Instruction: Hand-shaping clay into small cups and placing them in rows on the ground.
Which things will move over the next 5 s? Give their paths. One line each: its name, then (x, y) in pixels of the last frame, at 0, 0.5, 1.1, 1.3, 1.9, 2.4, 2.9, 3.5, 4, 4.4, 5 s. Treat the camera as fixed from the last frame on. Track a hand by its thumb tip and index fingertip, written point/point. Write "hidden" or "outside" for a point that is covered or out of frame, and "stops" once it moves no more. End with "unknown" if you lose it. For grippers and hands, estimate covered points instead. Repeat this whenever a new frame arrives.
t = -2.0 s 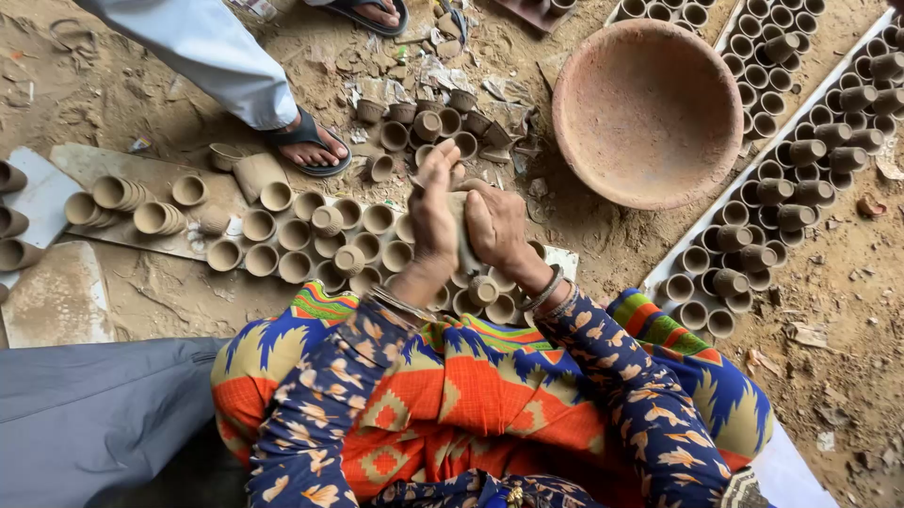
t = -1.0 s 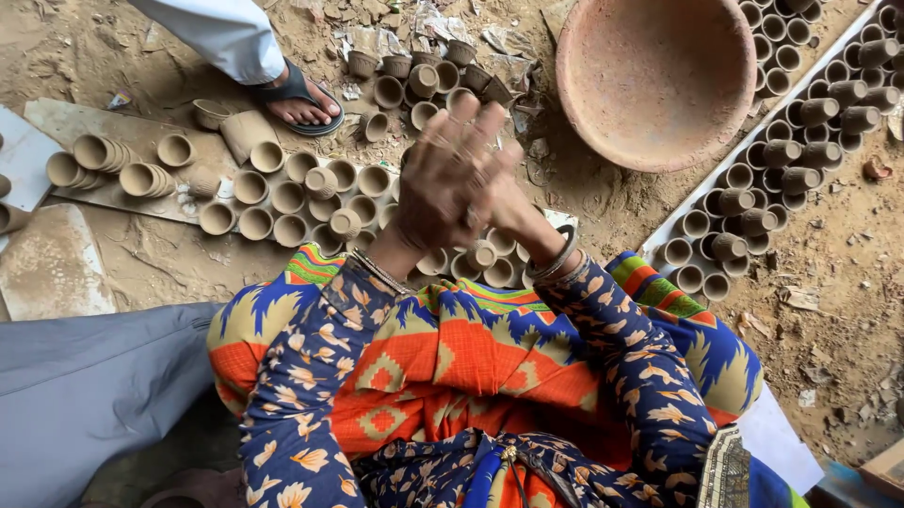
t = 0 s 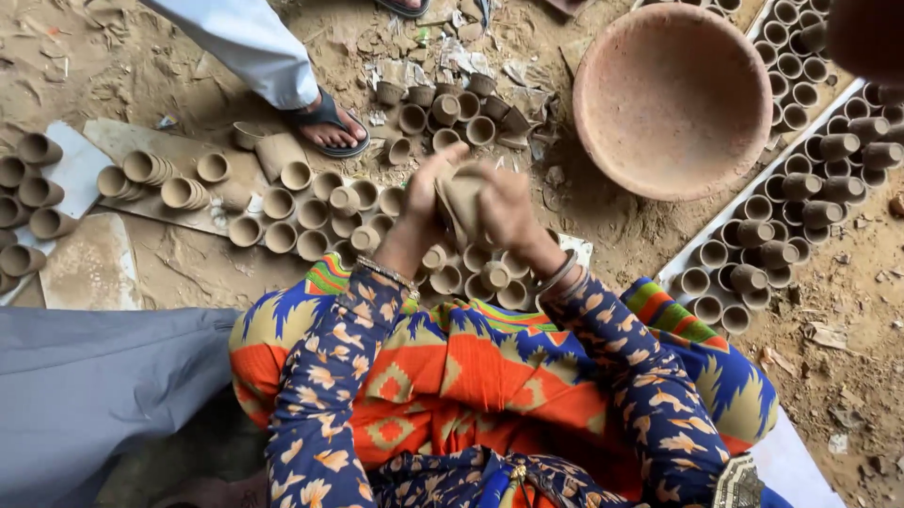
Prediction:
small clay cup: (473, 198) (492, 129) (455, 153) (481, 146) (465, 156) (485, 150) (481, 154) (482, 147) (492, 145) (488, 149) hidden
dusty green scouring pad: (455, 202) (420, 158) (430, 151) (428, 145) (421, 124) (431, 139) (460, 130) (461, 123) (462, 117) (463, 113) (457, 147)
left hand: (438, 148)/(466, 142) (389, 117)/(407, 96) (410, 120)/(435, 99) (479, 157)/(464, 108) (430, 108)/(431, 65) (404, 108)/(417, 76) (444, 125)/(464, 94) (479, 153)/(452, 107) (475, 139)/(459, 91) (457, 128)/(468, 94) (504, 175)/(499, 128)
right hand: (478, 188)/(458, 172) (528, 130)/(495, 81) (460, 179)/(451, 157) (472, 161)/(464, 151) (469, 178)/(460, 164) (504, 169)/(492, 145) (488, 183)/(481, 152) (481, 171)/(476, 152) (484, 173)/(482, 165) (488, 183)/(484, 154) (490, 179)/(485, 155)

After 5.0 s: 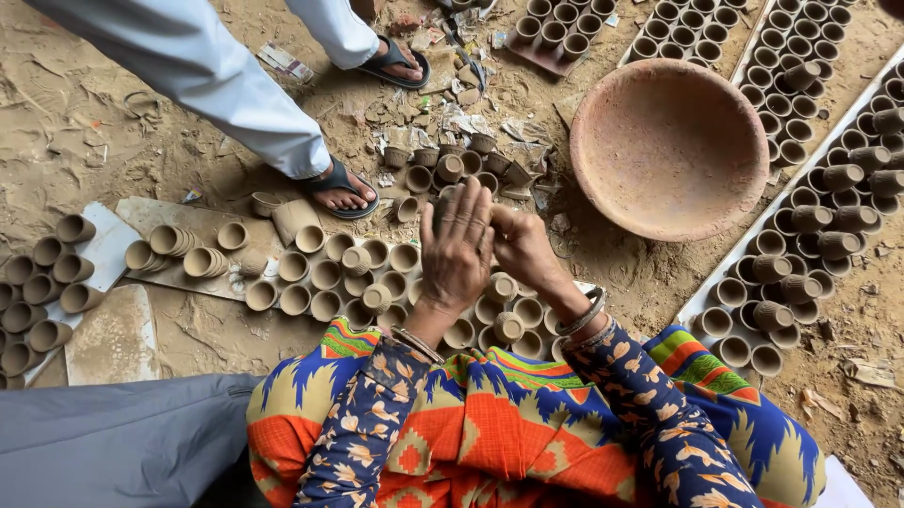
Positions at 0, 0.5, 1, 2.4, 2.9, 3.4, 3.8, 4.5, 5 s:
dusty green scouring pad: (446, 206) (446, 210) hidden hidden hidden (427, 201) hidden hidden (431, 210)
left hand: (492, 227)/(482, 186) (491, 234)/(484, 194) (450, 215)/(448, 174) (458, 200)/(455, 168) (471, 220)/(466, 187) (486, 225)/(472, 182) (443, 198)/(451, 186) (462, 201)/(452, 166) (488, 220)/(480, 182)
right hand: (480, 231)/(473, 210) (485, 221)/(476, 196) (478, 233)/(469, 212) (466, 237)/(457, 225) (474, 236)/(478, 235) (475, 224)/(464, 198) (468, 237)/(464, 228) (467, 238)/(467, 235) (469, 236)/(470, 227)

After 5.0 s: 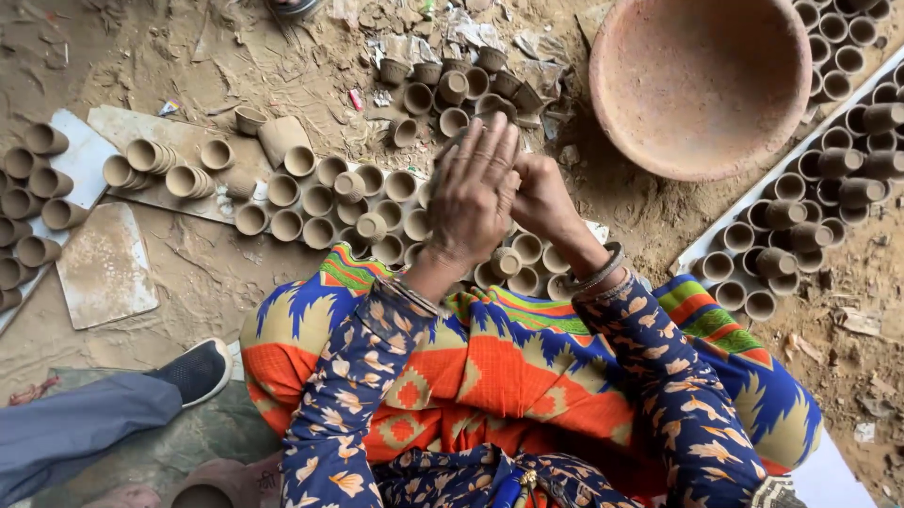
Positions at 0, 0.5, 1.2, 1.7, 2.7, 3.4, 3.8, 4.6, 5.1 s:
small clay cup: hidden (500, 165) (516, 165) (548, 183) (535, 192) (531, 166) (529, 185) (525, 165) (546, 179)
dusty green scouring pad: (451, 152) (464, 154) (477, 177) (482, 161) (516, 210) (510, 183) (476, 185) (514, 185) hidden
left hand: (515, 170)/(510, 123) (436, 123)/(459, 113) (454, 137)/(480, 125) (529, 222)/(559, 182) (531, 211)/(542, 187) (541, 202)/(545, 180) (512, 222)/(532, 207) (534, 202)/(535, 194) (452, 145)/(482, 121)
right hand: (488, 184)/(490, 174) (510, 199)/(503, 179) (526, 148)/(516, 140) (554, 152)/(526, 152) (560, 163)/(526, 163) (559, 144)/(527, 147) (549, 148)/(521, 159) (544, 143)/(517, 142) (565, 138)/(542, 147)

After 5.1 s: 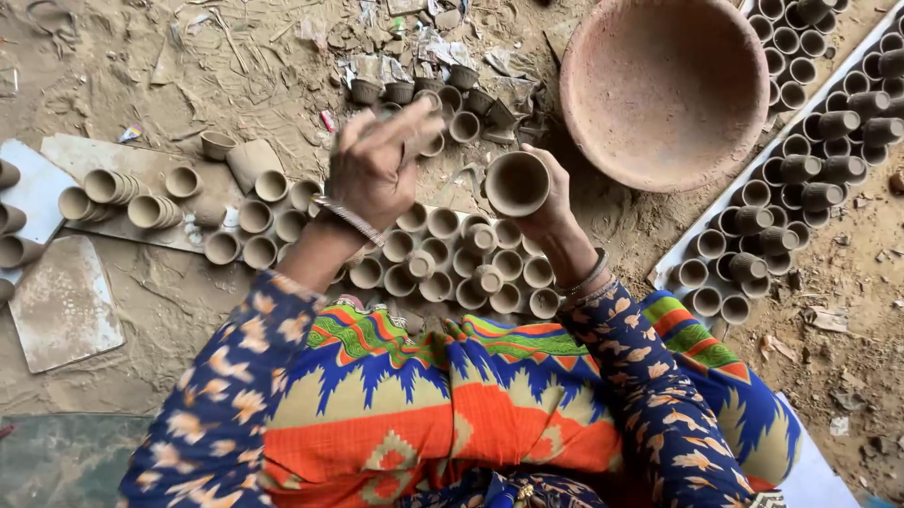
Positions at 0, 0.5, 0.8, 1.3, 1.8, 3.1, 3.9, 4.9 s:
small clay cup: (517, 183) (344, 119) (240, 159) (291, 184) stops
small clay cup: (482, 237) (482, 237) (482, 237) (482, 237) (463, 207) (397, 205) (449, 186) (487, 217)
dusty green scouring pad: hidden hidden hidden hidden hidden (384, 258) (399, 241) (523, 209)
left hand: (420, 156)/(449, 130) (329, 157)/(353, 142) (251, 181)/(256, 172) (287, 200)/(286, 197) (313, 199)/(319, 194) (378, 210)/(399, 197) (418, 152)/(456, 165) (567, 285)/(607, 236)
right hand: (533, 142)/(511, 152) (510, 168)/(484, 178) (517, 183)/(501, 190) (504, 185)/(495, 193) (449, 210)/(454, 204) (410, 257)/(397, 174) (448, 235)/(460, 131) (515, 195)/(531, 201)

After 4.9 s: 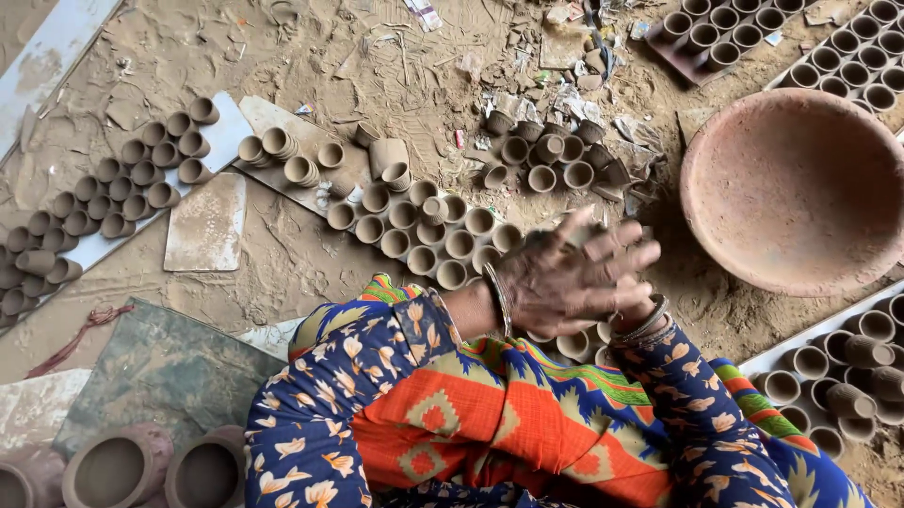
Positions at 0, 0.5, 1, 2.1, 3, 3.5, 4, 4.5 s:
small clay cup: (547, 236) (558, 253) hidden hidden hidden (579, 248) hidden hidden
dusty green scouring pad: (582, 240) (552, 257) hidden hidden hidden (482, 168) (563, 309) (544, 281)
left hand: (604, 324)/(654, 286) (542, 186)/(550, 172) (586, 197)/(596, 156) (575, 236)/(587, 182) (563, 241)/(586, 204) (487, 169)/(489, 128) (593, 297)/(622, 267) (573, 239)/(587, 198)
right hand: (577, 224)/(585, 223) (564, 222)/(545, 221) (576, 234)/(566, 255) (556, 240)/(551, 232) (533, 251)/(532, 244) (603, 210)/(561, 240) (558, 248)/(532, 230) (554, 253)/(540, 236)

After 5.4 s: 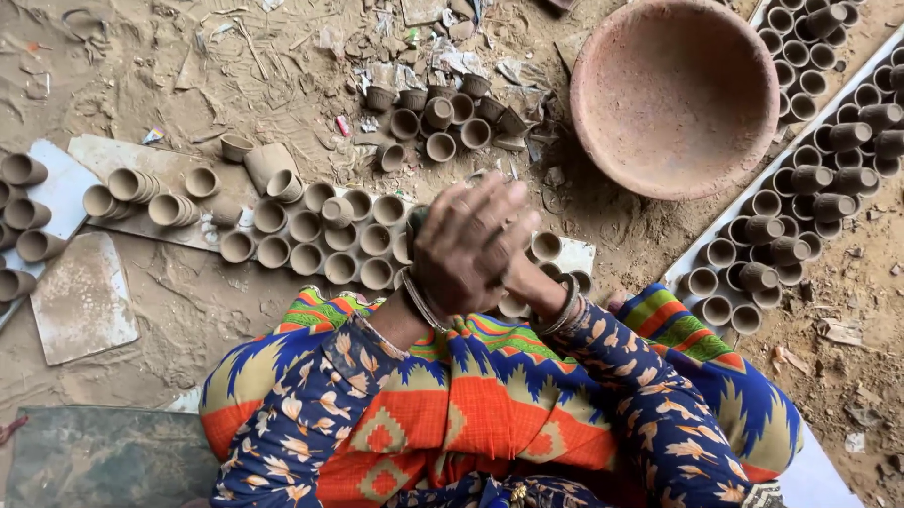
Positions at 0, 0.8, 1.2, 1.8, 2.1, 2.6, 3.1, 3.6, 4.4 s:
small clay cup: hidden (516, 197) (505, 201) (503, 174) (504, 200) (524, 203) (505, 206) (508, 205) (507, 194)
dusty green scouring pad: (421, 222) (452, 186) (485, 221) (487, 188) (438, 196) (510, 224) (488, 225) (493, 222) (467, 199)
left hand: (453, 175)/(460, 143) (487, 213)/(493, 167) (519, 230)/(516, 217) (506, 201)/(516, 199) (482, 230)/(502, 211) (523, 235)/(529, 247) (509, 237)/(510, 209) (520, 248)/(523, 225) (496, 231)/(510, 212)
right hand: (458, 220)/(443, 201) (521, 159)/(495, 162) (535, 174)/(500, 172) (517, 165)/(498, 152) (507, 176)/(494, 177) (557, 184)/(518, 168) (523, 175)/(495, 176) (525, 165)/(496, 180) (527, 158)/(498, 167)

